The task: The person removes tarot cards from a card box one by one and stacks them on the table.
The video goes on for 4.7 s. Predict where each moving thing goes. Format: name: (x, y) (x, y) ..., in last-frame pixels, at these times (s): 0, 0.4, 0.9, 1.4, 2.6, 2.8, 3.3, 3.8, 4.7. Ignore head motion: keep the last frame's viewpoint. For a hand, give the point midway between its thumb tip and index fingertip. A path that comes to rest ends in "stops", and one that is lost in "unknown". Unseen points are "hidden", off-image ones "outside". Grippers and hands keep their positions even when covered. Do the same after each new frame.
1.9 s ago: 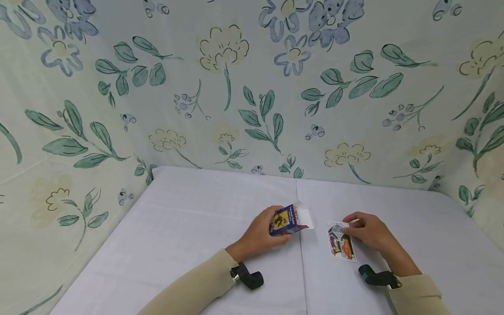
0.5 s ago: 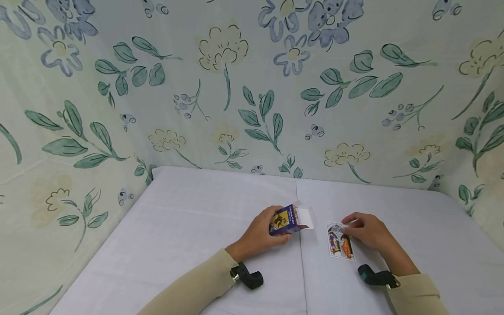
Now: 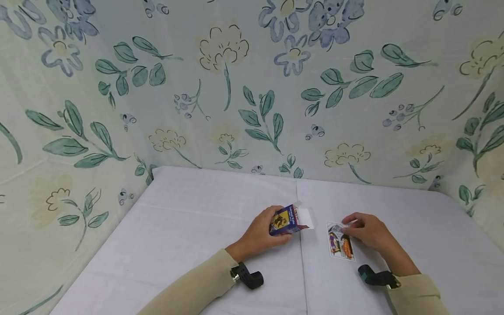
right hand: (349, 228) (349, 228) (347, 223) (334, 211) (309, 208) (307, 210) (305, 216) stops

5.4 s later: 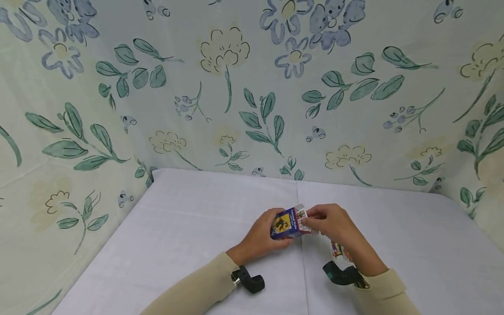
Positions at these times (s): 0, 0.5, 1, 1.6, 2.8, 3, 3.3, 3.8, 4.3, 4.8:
white text card with yellow stripes: (302, 219) (304, 218) (306, 218) (309, 217) (319, 214) (321, 213) (328, 210) (335, 213) (340, 215) (347, 219)
right hand: (308, 220) (312, 218) (315, 216) (322, 213) (338, 205) (341, 203) (348, 200) (355, 199) (360, 203) (365, 205)

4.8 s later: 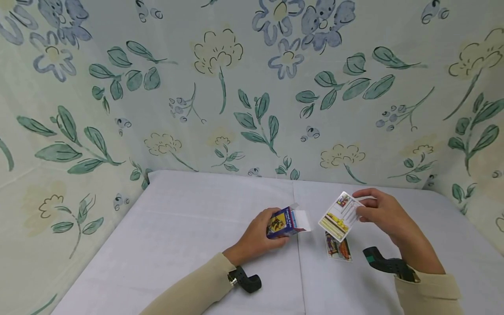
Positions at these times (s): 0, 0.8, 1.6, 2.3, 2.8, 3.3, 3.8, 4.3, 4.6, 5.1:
white text card with yellow stripes: (341, 217) (346, 224) (345, 232) (342, 237) (343, 241) (340, 239) stops
right hand: (358, 203) (358, 208) (355, 215) (351, 221) (349, 223) (348, 224) (349, 225) stops

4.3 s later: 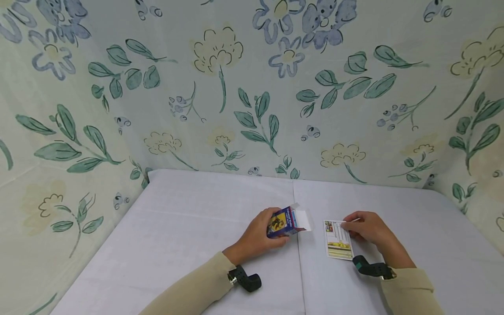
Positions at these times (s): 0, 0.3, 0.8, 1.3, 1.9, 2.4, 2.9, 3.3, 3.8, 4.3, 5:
right hand: (349, 226) (349, 227) (349, 228) (349, 228) (350, 229) (350, 227) (351, 226) (351, 225) (350, 222) (338, 213) (311, 214)

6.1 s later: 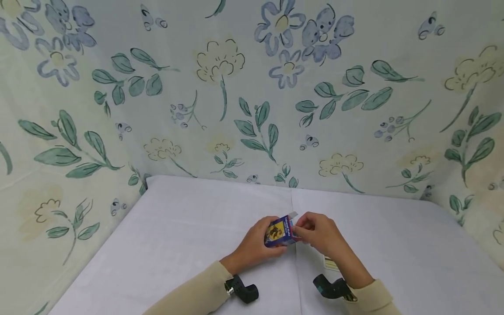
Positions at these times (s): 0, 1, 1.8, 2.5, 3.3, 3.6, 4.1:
tarot card with red-green figure and blue sky: hidden (293, 226) (297, 227) (300, 226) (304, 226) (306, 224) (311, 222)
right hand: (300, 229) (300, 230) (303, 228) (311, 225) (320, 220) (324, 219) (332, 215)

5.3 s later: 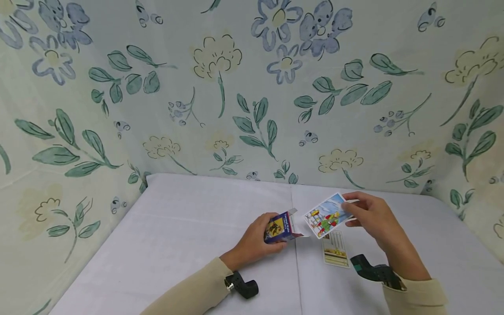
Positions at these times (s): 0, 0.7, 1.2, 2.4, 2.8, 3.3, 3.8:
tarot card with red-green figure and blue sky: (328, 215) (332, 218) (337, 223) (343, 232) (341, 238) (340, 244) (338, 245)
right hand: (346, 200) (352, 206) (356, 208) (355, 215) (350, 220) (345, 225) (345, 228)

